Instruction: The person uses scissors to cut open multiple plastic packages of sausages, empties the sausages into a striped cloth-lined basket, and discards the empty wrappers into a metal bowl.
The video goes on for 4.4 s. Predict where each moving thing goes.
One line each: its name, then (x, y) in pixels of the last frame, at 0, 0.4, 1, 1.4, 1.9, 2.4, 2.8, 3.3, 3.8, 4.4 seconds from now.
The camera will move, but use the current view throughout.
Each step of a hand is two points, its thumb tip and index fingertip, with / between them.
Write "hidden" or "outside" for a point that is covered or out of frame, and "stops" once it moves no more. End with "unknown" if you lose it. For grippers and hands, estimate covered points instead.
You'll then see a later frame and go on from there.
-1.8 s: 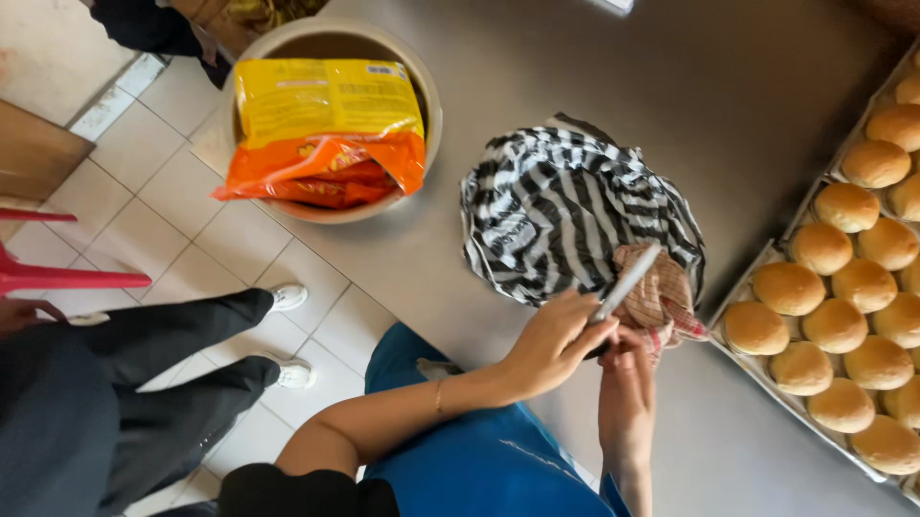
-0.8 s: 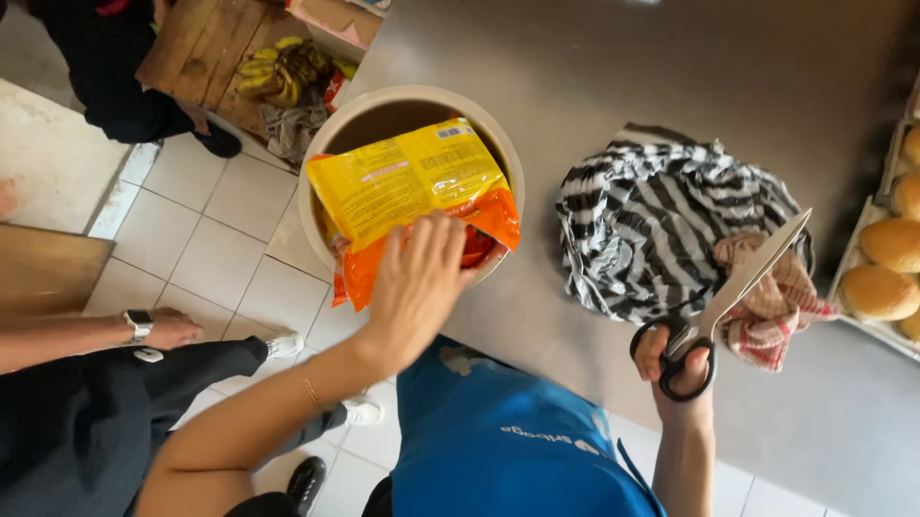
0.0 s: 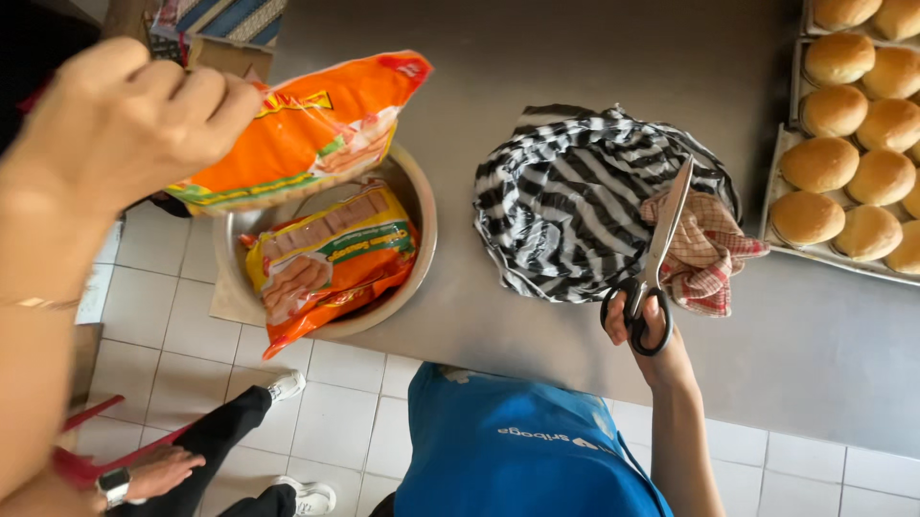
black-handled scissors: (653, 267) (792, 275) (794, 120) (847, 190) (778, 213) (774, 223) (770, 217) (754, 221) (756, 222) (727, 212)
orange and yellow sausage package: (302, 139) (608, 163) (614, 202) (602, 204) (604, 209) (597, 212) (599, 212) (600, 216) (599, 216) (609, 215)
left hand: (247, 74)/(201, 128) (625, 81)/(608, 117) (707, 219)/(686, 150) (706, 178)/(715, 170) (728, 188)/(717, 179) (726, 198)/(731, 193) (744, 208)/(732, 194) (746, 208)/(750, 199) (734, 213)/(748, 193) (755, 191)/(785, 178)
right hand: (654, 305)/(615, 321) (783, 329)/(722, 314) (730, 192)/(755, 173) (809, 244)/(811, 238) (777, 269)/(834, 228) (791, 270)/(843, 247) (792, 263)/(833, 238) (756, 259)/(802, 223) (762, 274)/(813, 238) (738, 259)/(774, 221)

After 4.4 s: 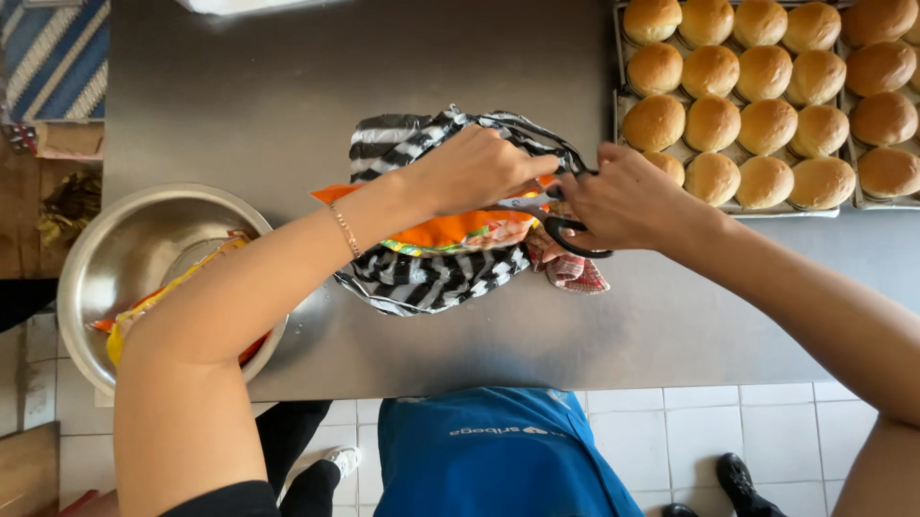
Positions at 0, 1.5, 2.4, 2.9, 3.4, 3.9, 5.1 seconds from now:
black-handled scissors: (543, 205) (507, 213) (457, 218) (445, 218) (442, 216) (433, 214) (419, 226)
orange and yellow sausage package: (453, 227) (431, 233) (417, 238) (411, 236) (398, 237) (404, 243) (396, 243)
orange plastic wrapper strip: hidden (517, 172) (434, 203) (438, 170) (424, 132) (400, 184) (372, 174)
left hand: (540, 187)/(567, 168) (470, 211)/(468, 200) (408, 199)/(421, 180) (412, 159)/(427, 155) (399, 167)/(386, 164) (400, 211)/(394, 207) (379, 181)/(385, 198)
right hand: (563, 248)/(586, 205) (527, 252)/(540, 191) (488, 262)/(502, 200) (459, 271)/(490, 216) (470, 254)/(498, 213) (449, 265)/(476, 213) (439, 271)/(460, 216)

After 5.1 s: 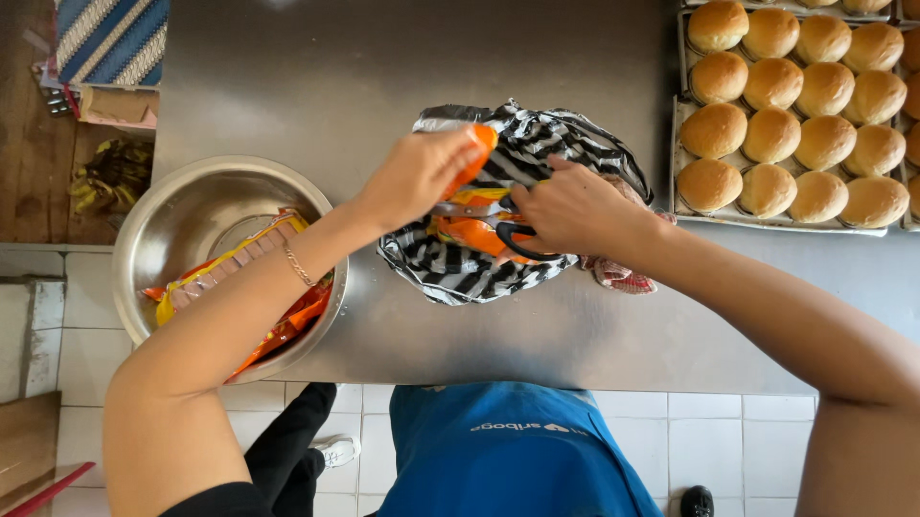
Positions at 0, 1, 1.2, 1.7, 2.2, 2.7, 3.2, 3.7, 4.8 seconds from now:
black-handled scissors: (492, 213) (492, 234) (489, 239) (522, 254) (645, 254) (597, 229) (571, 217) (566, 219) (552, 220)
orange and yellow sausage package: (482, 227) (501, 213) (501, 213) (518, 209) (520, 214) (517, 214) (513, 208) (515, 212) (517, 215)
left hand: (480, 162)/(477, 181) (495, 144)/(481, 109) (467, 125)/(472, 84) (514, 216)/(511, 183) (495, 213)/(509, 198) (471, 216)/(494, 185) (463, 209)/(466, 167) (473, 221)/(467, 228) (476, 236)/(457, 247)
right hand: (511, 259)/(533, 206) (518, 277)/(537, 224) (530, 282)/(535, 229) (549, 297)/(561, 232) (677, 290)/(667, 311) (620, 258)/(655, 261) (597, 245)/(605, 257) (592, 243)/(603, 254) (577, 236)/(591, 263)

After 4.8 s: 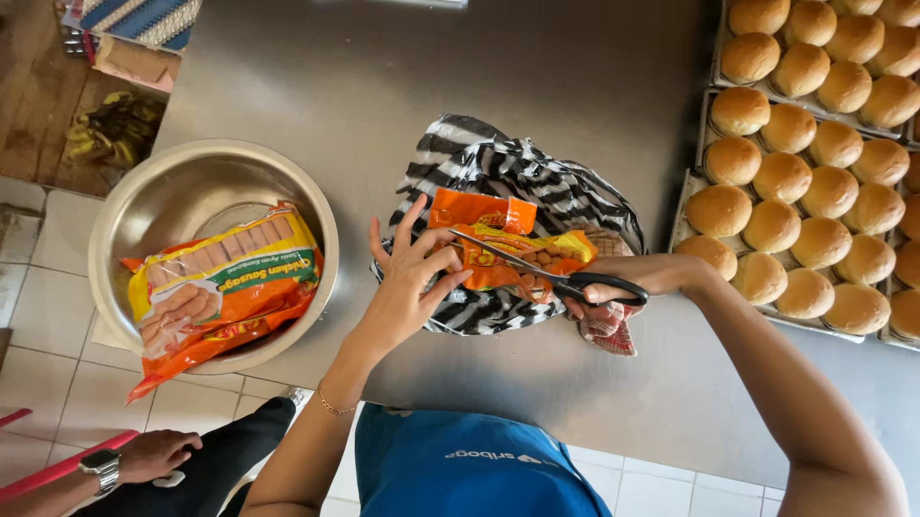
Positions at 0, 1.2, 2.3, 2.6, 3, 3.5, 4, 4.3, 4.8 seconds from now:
black-handled scissors: (552, 277) (554, 286) (537, 284) (547, 288) (546, 287) (559, 291) (551, 285) (528, 276) (514, 257)
left hand: (474, 278)/(453, 285) (470, 291)/(452, 291) (480, 272)/(469, 282) (471, 277)/(459, 289) (477, 286)/(457, 291) (472, 291)/(455, 292) (481, 286)/(468, 286) (479, 285)/(471, 287) (476, 297)/(462, 300)
right hand: (574, 301)/(582, 326) (580, 319)/(597, 336) (562, 322)/(565, 332) (578, 317)/(578, 342) (573, 323)/(584, 333) (584, 325)/(592, 333) (586, 326)/(582, 333) (559, 307)/(571, 328) (560, 281)/(552, 317)

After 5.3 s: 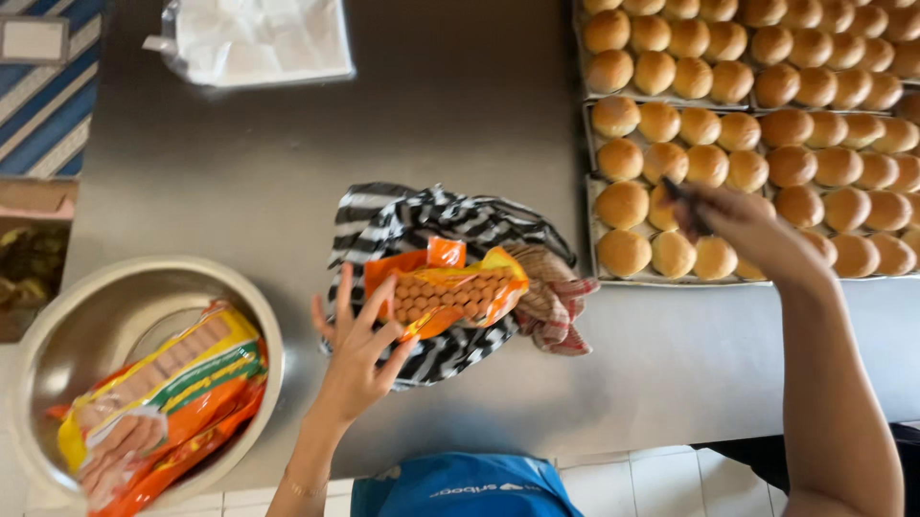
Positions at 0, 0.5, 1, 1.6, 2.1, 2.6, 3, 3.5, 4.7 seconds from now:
orange and yellow sausage package: (453, 294) (450, 284) (445, 296) (440, 286) (440, 285) (440, 281) (447, 282) (445, 277) (429, 285)
left hand: (415, 349)/(405, 359) (421, 336)/(409, 331) (414, 349)/(406, 345) (478, 477)/(506, 447) (520, 516)/(542, 467) (442, 472)/(443, 400) (383, 390)/(372, 354) (409, 324)/(374, 291) (379, 375)/(359, 376)
right hand: (696, 214)/(665, 208) outside (522, 339)/(524, 265) (488, 311)/(505, 273) (488, 312)/(504, 274) (489, 311)/(503, 271) (484, 342)/(510, 261) (486, 330)/(523, 262) (505, 341)/(517, 337)

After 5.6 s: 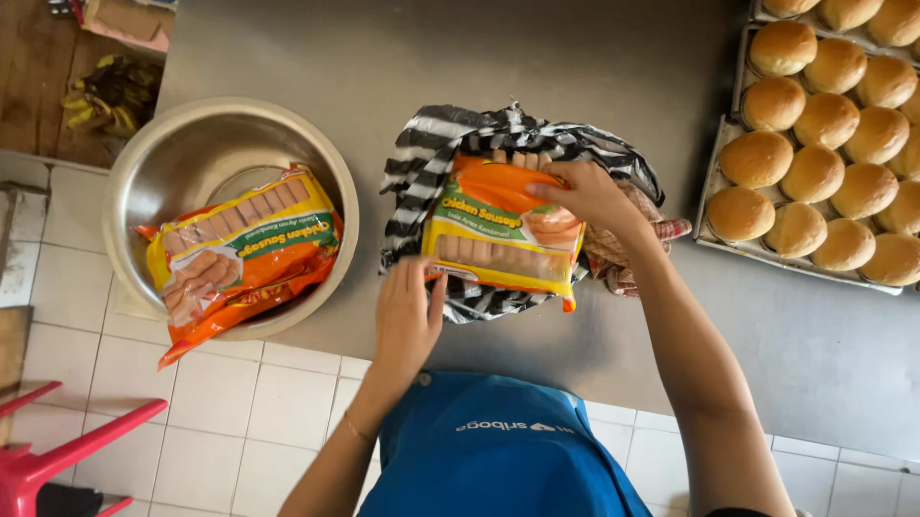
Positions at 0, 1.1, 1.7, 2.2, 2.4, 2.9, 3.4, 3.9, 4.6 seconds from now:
red checkered cloth: (635, 244) (635, 244) (635, 244) (612, 233) (647, 253) (472, 308) (533, 327) (584, 330) (584, 330)
orange and yellow sausage package: (509, 227) (483, 188) (489, 185) (481, 208) (484, 205) (481, 195) (477, 207) (481, 198) (481, 195)
black and white striped plastic bag: (510, 208) (510, 208) (510, 208) (499, 200) (502, 204) (502, 202) (499, 192) (506, 175) (512, 192)
left hand: (448, 286)/(436, 274) (403, 274)/(375, 236) (471, 236)/(452, 181) (460, 334)/(470, 312) (462, 281)/(460, 294) (440, 243)/(447, 241) (434, 310)/(445, 283) (471, 144)/(461, 56) (434, 116)/(470, 84)
right hand: (533, 199)/(546, 199) (507, 223)/(498, 222) (558, 238)/(561, 226) (600, 262)/(624, 231) (707, 302)/(701, 306) (458, 339)/(450, 306) (536, 362)/(527, 330) (528, 269)/(494, 229) (517, 277)/(517, 265)

